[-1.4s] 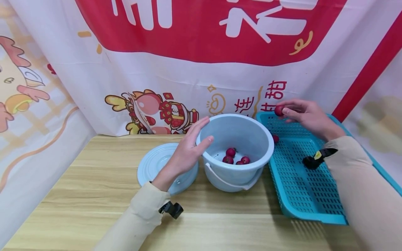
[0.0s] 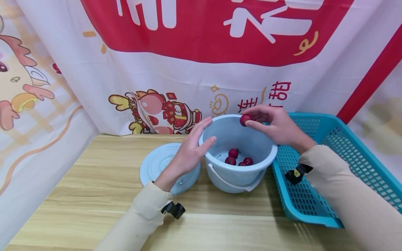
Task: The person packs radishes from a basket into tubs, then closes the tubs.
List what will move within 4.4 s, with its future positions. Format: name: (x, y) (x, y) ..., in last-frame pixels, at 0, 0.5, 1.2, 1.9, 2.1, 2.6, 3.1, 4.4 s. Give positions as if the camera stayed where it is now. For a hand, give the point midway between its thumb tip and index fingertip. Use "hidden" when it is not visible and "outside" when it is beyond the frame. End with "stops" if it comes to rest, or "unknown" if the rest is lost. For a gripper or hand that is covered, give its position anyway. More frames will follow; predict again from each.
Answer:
red radish: (245, 120) (242, 123) (244, 126) (245, 130) (246, 130) (240, 157) stops
right hand: (241, 119) (237, 124) (238, 126) (239, 130) (239, 131) (239, 130) (247, 120) (286, 107)

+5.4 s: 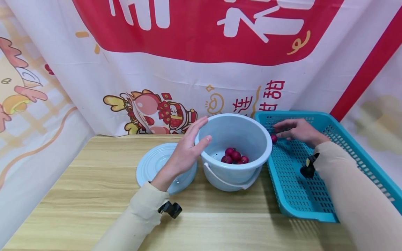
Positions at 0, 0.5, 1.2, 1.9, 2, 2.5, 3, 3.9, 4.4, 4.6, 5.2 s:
red radish: (274, 139) (274, 138) (274, 137) (276, 116) (277, 114) (277, 104) (274, 104) (243, 115) (231, 126) (229, 130) (229, 136)
right hand: (272, 130) (270, 137) (269, 136) (273, 114) (273, 111) (275, 102) (271, 102) (240, 114) (229, 126) (227, 129) (225, 136)

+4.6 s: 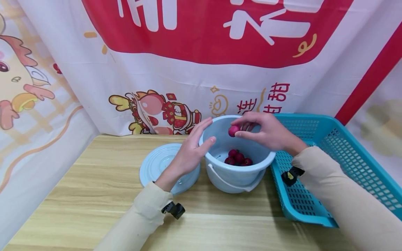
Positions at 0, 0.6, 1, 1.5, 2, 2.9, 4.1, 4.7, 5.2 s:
right hand: (231, 130) (229, 137) (230, 138) (230, 138) (231, 137) (248, 120) (290, 110) (288, 116) (277, 136)

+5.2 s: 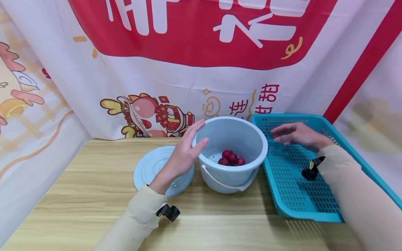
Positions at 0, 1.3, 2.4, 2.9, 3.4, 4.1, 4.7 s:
red radish: hidden hidden (273, 120) (274, 111) (274, 109) (258, 112) (240, 120)
right hand: (269, 135) (262, 147) (270, 118) (271, 108) (272, 105) (257, 109) (238, 118)

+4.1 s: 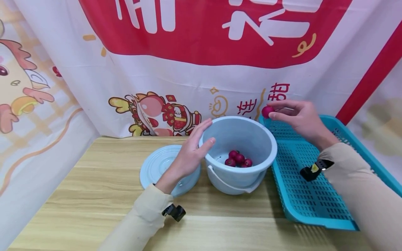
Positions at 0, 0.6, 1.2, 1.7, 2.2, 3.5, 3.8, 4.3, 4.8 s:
red radish: (268, 112) (249, 120) (238, 128) (234, 134) (234, 138) (218, 159) stops
right hand: (266, 109) (246, 118) (235, 127) (233, 131) (232, 136) (235, 131) (244, 123) (263, 112) (275, 111)

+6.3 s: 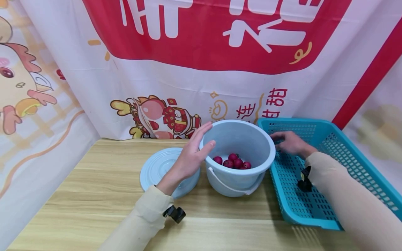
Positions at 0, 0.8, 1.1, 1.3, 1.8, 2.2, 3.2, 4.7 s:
red radish: hidden hidden hidden (272, 131) (276, 115) (276, 111) (271, 109) (235, 126)
right hand: (266, 142) (266, 143) (266, 137) (267, 130) (273, 113) (275, 107) (269, 106) (230, 126)

